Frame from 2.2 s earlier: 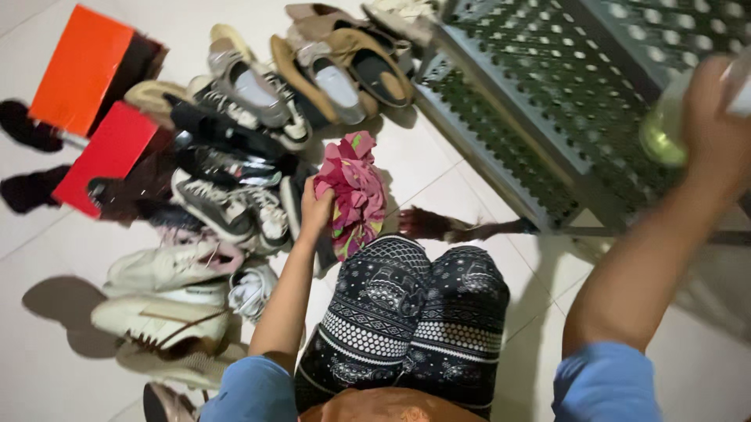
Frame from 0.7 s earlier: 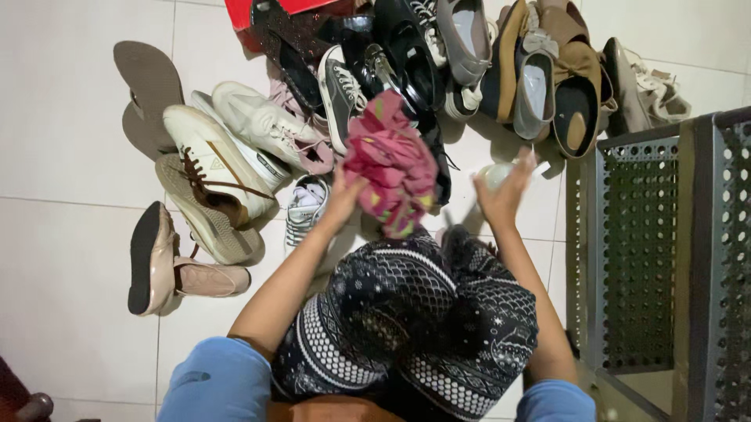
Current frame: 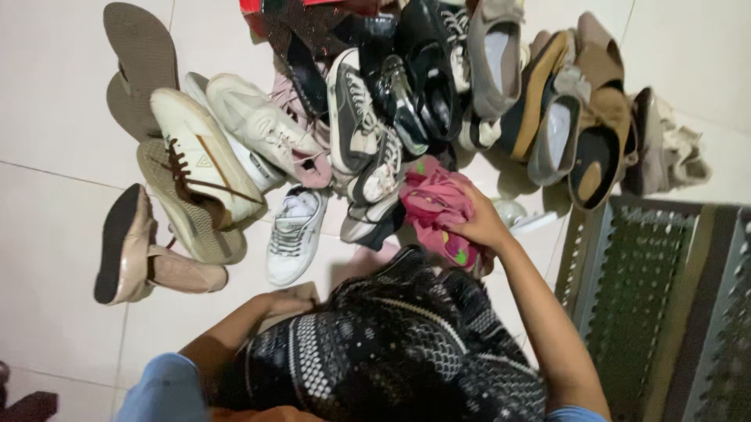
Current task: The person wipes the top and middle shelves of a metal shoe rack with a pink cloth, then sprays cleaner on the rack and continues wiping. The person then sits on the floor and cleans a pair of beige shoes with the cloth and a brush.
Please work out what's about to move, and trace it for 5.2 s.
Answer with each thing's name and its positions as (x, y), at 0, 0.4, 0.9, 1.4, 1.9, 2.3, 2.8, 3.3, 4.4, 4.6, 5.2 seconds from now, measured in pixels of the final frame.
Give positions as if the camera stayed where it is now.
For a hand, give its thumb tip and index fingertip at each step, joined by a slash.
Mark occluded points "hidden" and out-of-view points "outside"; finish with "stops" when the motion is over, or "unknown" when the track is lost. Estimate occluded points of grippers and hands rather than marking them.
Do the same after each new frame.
pink patterned cloth: (440, 213) (432, 188) (421, 182) (344, 173) (200, 184) (229, 186) (240, 180) (244, 177) (169, 312) stops
beige pointed flat shoe: (188, 273) (188, 273) (188, 273) (188, 273) (188, 273) (188, 273) (187, 273) (156, 292) (55, 328) (101, 253) (243, 171)
left hand: (315, 307)/(301, 298) (308, 360)/(307, 343) (330, 378)/(327, 352) (299, 325)/(276, 298) (301, 269)/(286, 254) (242, 263)/(206, 260) (259, 262)/(232, 256) (208, 289)/(203, 291) (163, 311)/(152, 324) (202, 297)/(194, 299) (270, 237)/(247, 224)
right hand: (445, 225)/(449, 179) (439, 198)/(434, 148) (422, 181)/(431, 133) (353, 171)/(341, 122) (223, 182)/(180, 137) (236, 187)/(202, 153) (249, 188)/(228, 142) (253, 185)/(232, 138) (132, 234)/(145, 226) (152, 224)/(141, 190) (274, 166)/(282, 123)

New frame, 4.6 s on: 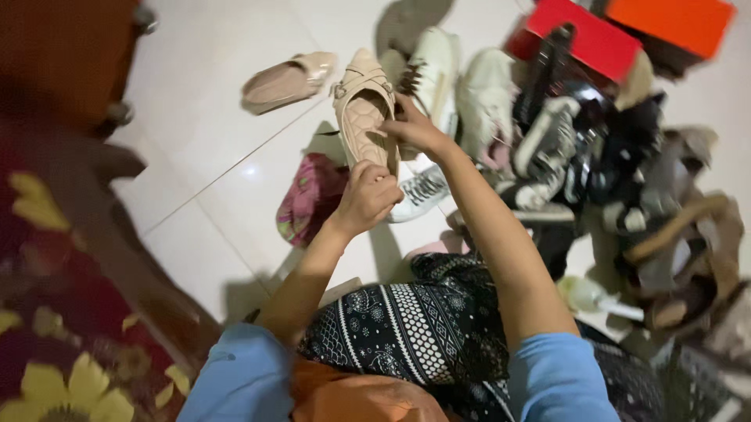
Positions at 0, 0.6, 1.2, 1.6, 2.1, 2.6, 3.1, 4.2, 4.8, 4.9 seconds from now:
brown feather brush: hidden hidden (487, 362) (503, 350) (597, 392) (747, 118) outside (714, 142) (712, 131) (678, 82)
beige pointed flat shoe: (366, 115) (468, 140) (520, 157) (550, 157) (642, 131) outside outside (689, 85) (654, 78) (648, 6)
left hand: (394, 200)/(394, 197) (451, 198)/(444, 176) (484, 196)/(471, 183) (508, 194)/(493, 179) (583, 180)/(589, 141) (664, 154)/(666, 136) (647, 193)/(672, 190) (669, 79)/(673, 82) (643, 63)/(616, 92) (615, 0)/(598, 38)
right hand: (382, 123)/(387, 95) (476, 153)/(503, 129) (515, 365)/(521, 372) (489, 369)/(501, 374) (582, 380)/(612, 367) (686, 230)/(719, 198) (717, 215)/outside (632, 216)/(687, 188) (637, 200)/(693, 168) (598, 195)/(639, 158)

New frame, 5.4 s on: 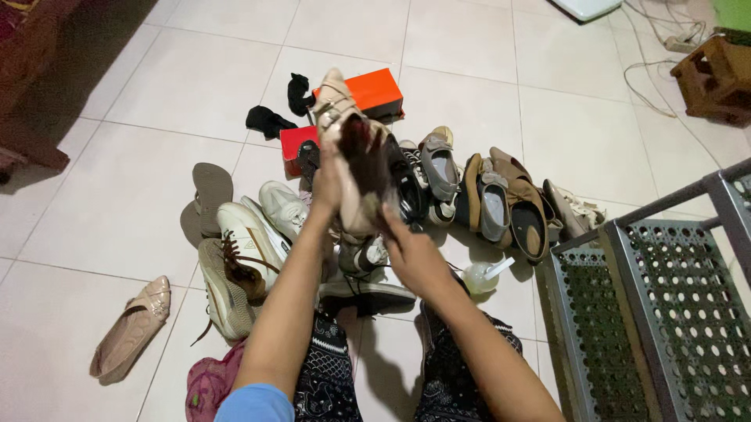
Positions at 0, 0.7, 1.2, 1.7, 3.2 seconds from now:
brown feather brush: (368, 164) (363, 168) (365, 188) (372, 176) (458, 128)
beige pointed flat shoe: (345, 143) (341, 151) (339, 167) (349, 156) (362, 161)
left hand: (322, 145)/(349, 170) (315, 152)/(338, 156) (321, 169)/(346, 177) (329, 165)/(353, 174) (341, 171)/(351, 192)
right hand: (391, 242)/(387, 206) (395, 243)/(390, 206) (401, 256)/(391, 223) (407, 250)/(400, 212) (475, 193)/(473, 177)

